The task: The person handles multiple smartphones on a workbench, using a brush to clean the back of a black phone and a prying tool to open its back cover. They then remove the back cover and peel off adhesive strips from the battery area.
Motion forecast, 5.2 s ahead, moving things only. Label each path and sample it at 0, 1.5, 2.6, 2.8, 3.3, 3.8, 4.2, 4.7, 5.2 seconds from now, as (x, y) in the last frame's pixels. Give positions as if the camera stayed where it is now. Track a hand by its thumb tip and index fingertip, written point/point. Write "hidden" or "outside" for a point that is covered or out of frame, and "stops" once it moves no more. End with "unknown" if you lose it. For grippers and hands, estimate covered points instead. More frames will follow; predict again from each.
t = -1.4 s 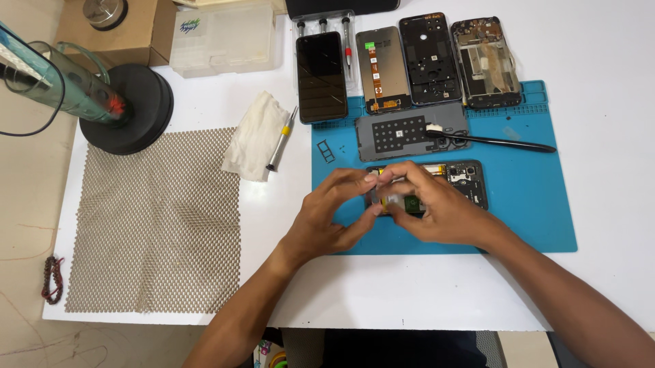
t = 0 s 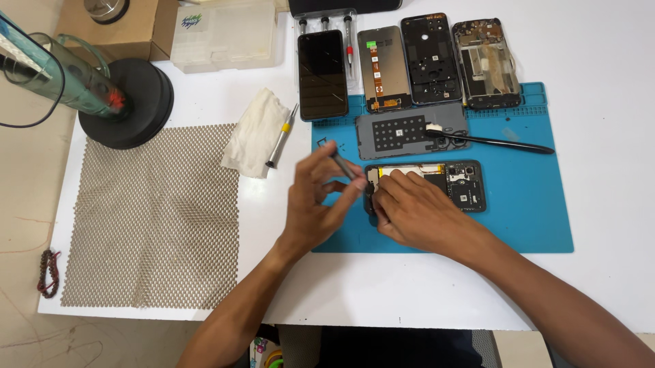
grey precision screwdriver with red band: (344, 165) (311, 147) (406, 151) (408, 152) (410, 161) (419, 162) stops
opened black phone with exposed white battery: (425, 189) (426, 190) (392, 202) stops
left hand: (359, 185)/(332, 142) (330, 160)/(287, 122) (415, 174)/(406, 124) (415, 174)/(410, 126) (423, 180)/(413, 137) (421, 176)/(421, 146) (419, 180)/(417, 148) (424, 177)/(423, 144) (425, 186)/(418, 140)
right hand: (381, 215)/(385, 207) (451, 231)/(458, 156) (428, 237)/(424, 163) (428, 238)/(426, 164) (426, 241)/(426, 158) (414, 180)/(431, 141) (417, 182)/(433, 142) (409, 188)/(426, 147) (437, 168)/(438, 145)

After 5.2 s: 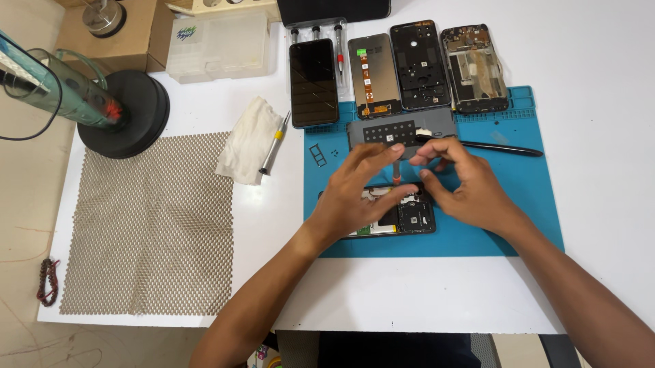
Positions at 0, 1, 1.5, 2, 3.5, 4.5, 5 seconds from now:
grey precision screwdriver with red band: (396, 170) (409, 165) (417, 166) (424, 166) (419, 155) (435, 173) (432, 166)
left hand: (408, 194)/(397, 150) (413, 185)/(409, 145) (418, 181)/(417, 149) (430, 182)/(435, 150) (429, 181)/(425, 130) (443, 191)/(437, 155) (440, 181)/(435, 151)
right hand: (422, 176)/(422, 153) (423, 206)/(416, 168) (414, 186)/(430, 151) (423, 190)/(437, 152) (445, 165)/(446, 144) (439, 204)/(430, 160) (430, 187)/(442, 151)

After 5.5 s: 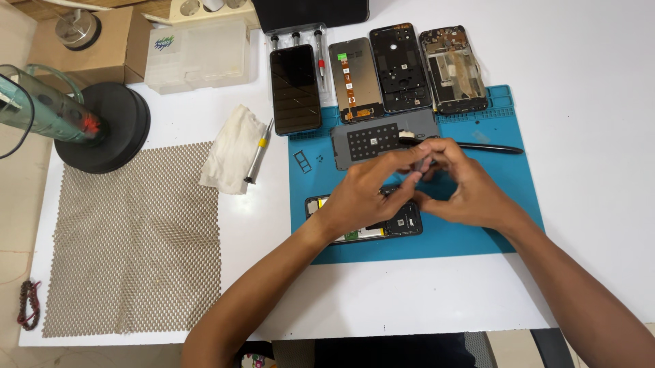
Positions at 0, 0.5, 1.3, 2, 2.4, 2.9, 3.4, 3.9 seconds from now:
grey precision screwdriver with red band: (420, 167) (416, 168) (422, 166) (408, 160) (417, 171) (426, 192) (426, 182) (411, 191)
left hand: (420, 183)/(422, 153) (428, 186)/(423, 143) (420, 192)/(426, 146) (417, 189)/(408, 131) (421, 197)/(423, 147) (423, 212)/(438, 180) (419, 205)/(430, 167) (413, 207)/(420, 173)
right hand: (415, 200)/(417, 150) (418, 195)/(422, 148) (431, 189)/(421, 166) (426, 192)/(423, 184) (430, 187)/(426, 178) (454, 148)/(454, 138) (461, 136)/(460, 128) (413, 137)/(410, 131)

